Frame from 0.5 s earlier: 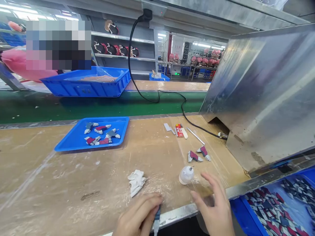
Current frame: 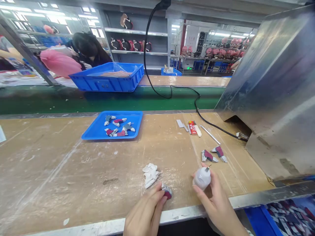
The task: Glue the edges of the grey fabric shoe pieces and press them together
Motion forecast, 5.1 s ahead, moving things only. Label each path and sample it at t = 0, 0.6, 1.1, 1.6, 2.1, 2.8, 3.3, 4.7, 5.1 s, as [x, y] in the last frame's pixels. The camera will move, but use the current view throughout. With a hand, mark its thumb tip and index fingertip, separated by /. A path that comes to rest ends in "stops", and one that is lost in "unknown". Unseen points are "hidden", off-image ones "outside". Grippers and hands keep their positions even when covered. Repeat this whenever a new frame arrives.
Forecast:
translucent plastic glue bottle: [202, 178] [219, 180] [209, 197] [201, 192] [201, 191] [213, 198] [210, 203] [217, 184] [204, 177]
grey and maroon shoe piece: [167, 192] [169, 195] [171, 196] [171, 197] [171, 198] [174, 205] [176, 202] [172, 202] [176, 223]
left hand: [160, 200]/[163, 193] [157, 209]/[169, 205] [158, 209]/[170, 204] [162, 207]/[171, 206] [161, 208]/[170, 207] [172, 213]/[176, 206] [172, 206]/[173, 211] [164, 218]/[171, 202] [162, 233]/[171, 219]
right hand: [195, 187]/[200, 171] [220, 180]/[217, 176] [201, 193]/[204, 189] [195, 187]/[198, 185] [197, 183]/[198, 186] [209, 189]/[207, 187] [199, 198]/[202, 196] [220, 184]/[220, 174] [201, 186]/[209, 169]

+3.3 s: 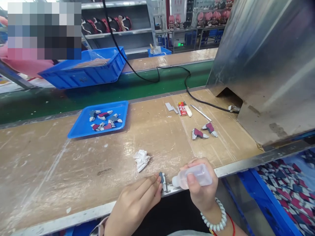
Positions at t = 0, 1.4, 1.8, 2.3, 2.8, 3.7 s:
translucent plastic glue bottle: [193, 177] [201, 159] [190, 155] stops
grey and maroon shoe piece: [163, 182] [160, 181] [160, 199] outside outside hidden
left hand: [159, 186]/[161, 189] [153, 196]/[159, 182] [147, 209]/[155, 197] outside outside outside
right hand: [184, 174]/[188, 172] [204, 159]/[205, 149] [188, 163]/[197, 147] outside outside [174, 229]/outside

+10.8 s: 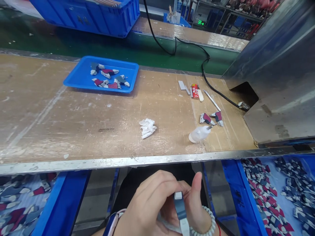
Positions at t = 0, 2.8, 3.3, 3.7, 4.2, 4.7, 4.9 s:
translucent plastic glue bottle: [199, 134] [199, 134] [199, 134] [198, 132] [203, 135] [200, 135] [217, 133]
grey and maroon shoe piece: [207, 119] hidden [168, 152] [165, 143] [162, 135] [165, 140] [166, 141]

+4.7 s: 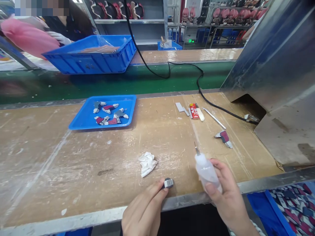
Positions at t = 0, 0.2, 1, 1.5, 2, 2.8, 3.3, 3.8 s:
translucent plastic glue bottle: [208, 174] [227, 173] [206, 184] [204, 183] [217, 185] [214, 192] [214, 193] [231, 197]
grey and maroon shoe piece: [168, 184] [169, 185] [170, 186] [170, 186] [172, 193] [173, 189] stops
left hand: [155, 197]/[167, 192] [155, 198]/[169, 195] [158, 198]/[170, 196] [159, 199]/[170, 196] [167, 203]/[173, 197] [168, 195]/[170, 197] [166, 191]/[169, 196] [167, 192]/[168, 197]
right hand: [203, 184]/[206, 163] [229, 171]/[222, 165] [196, 179]/[203, 177] [196, 175]/[199, 179] [213, 178]/[214, 174] [194, 189]/[204, 183] [195, 184]/[202, 182] [217, 176]/[216, 174]

